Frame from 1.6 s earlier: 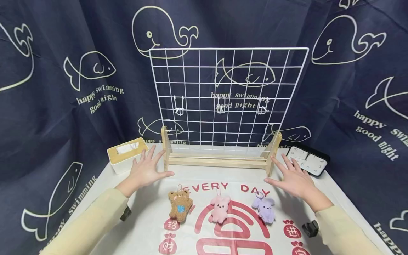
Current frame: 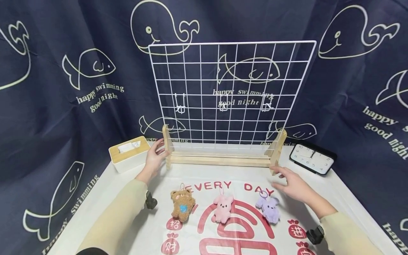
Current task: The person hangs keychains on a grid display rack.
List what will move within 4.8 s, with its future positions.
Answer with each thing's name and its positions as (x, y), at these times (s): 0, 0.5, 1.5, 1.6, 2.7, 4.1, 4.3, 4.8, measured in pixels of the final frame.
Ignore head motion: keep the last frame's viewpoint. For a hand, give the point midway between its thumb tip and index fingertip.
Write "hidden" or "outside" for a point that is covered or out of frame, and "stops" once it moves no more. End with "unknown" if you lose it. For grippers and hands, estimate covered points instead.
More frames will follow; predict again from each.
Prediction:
purple plush bunny keychain: (270, 208) (270, 208) (270, 208) (270, 208) (270, 207) (268, 201) (267, 195) (264, 175)
right hand: (275, 176) (274, 177) (271, 188) (270, 190) (270, 193) (273, 181) (273, 176) (274, 159)

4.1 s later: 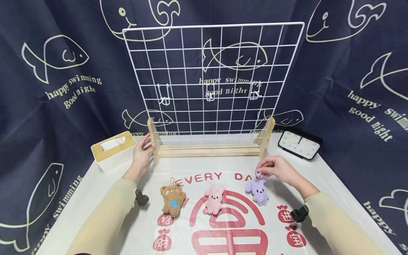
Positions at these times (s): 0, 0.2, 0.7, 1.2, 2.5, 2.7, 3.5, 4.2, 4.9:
purple plush bunny keychain: (258, 191) (257, 184) (254, 166) (252, 148) (251, 117) stops
right hand: (262, 171) (263, 166) (263, 149) (264, 129) (268, 95) (265, 95) (263, 93) (262, 107) (241, 140)

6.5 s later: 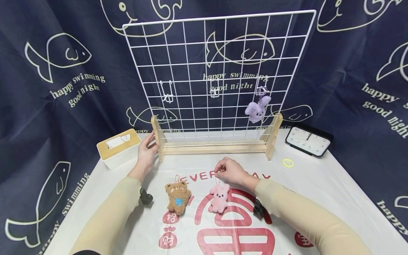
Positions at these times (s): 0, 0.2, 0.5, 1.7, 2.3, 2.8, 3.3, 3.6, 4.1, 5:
pink plush bunny keychain: (219, 198) (219, 198) (219, 198) (219, 188) (218, 169) (219, 159) (220, 144) (218, 133) (216, 122) (216, 117)
right hand: (219, 175) (219, 175) (219, 175) (220, 161) (220, 148) (220, 135) (221, 119) (219, 110) (219, 94) (218, 89)

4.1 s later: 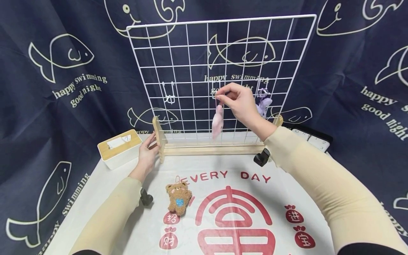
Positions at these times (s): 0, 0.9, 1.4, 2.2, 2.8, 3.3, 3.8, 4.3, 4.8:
right hand: (221, 96) (220, 90) (220, 89) (222, 96) (191, 149) (182, 168) (181, 174) (179, 178) (181, 178)

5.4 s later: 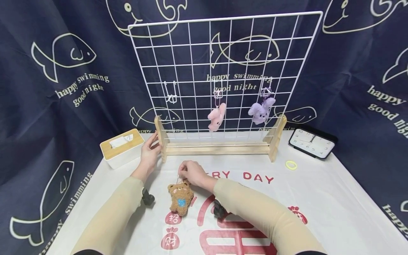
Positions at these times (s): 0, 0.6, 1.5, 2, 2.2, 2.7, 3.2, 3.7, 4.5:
brown plush bear keychain: (180, 198) (181, 198) (184, 184) (181, 168) (182, 165) (180, 154) (175, 146) (169, 137) (171, 128)
right hand: (183, 174) (180, 171) (181, 158) (180, 149) (180, 145) (177, 134) (172, 123) (167, 111) (169, 100)

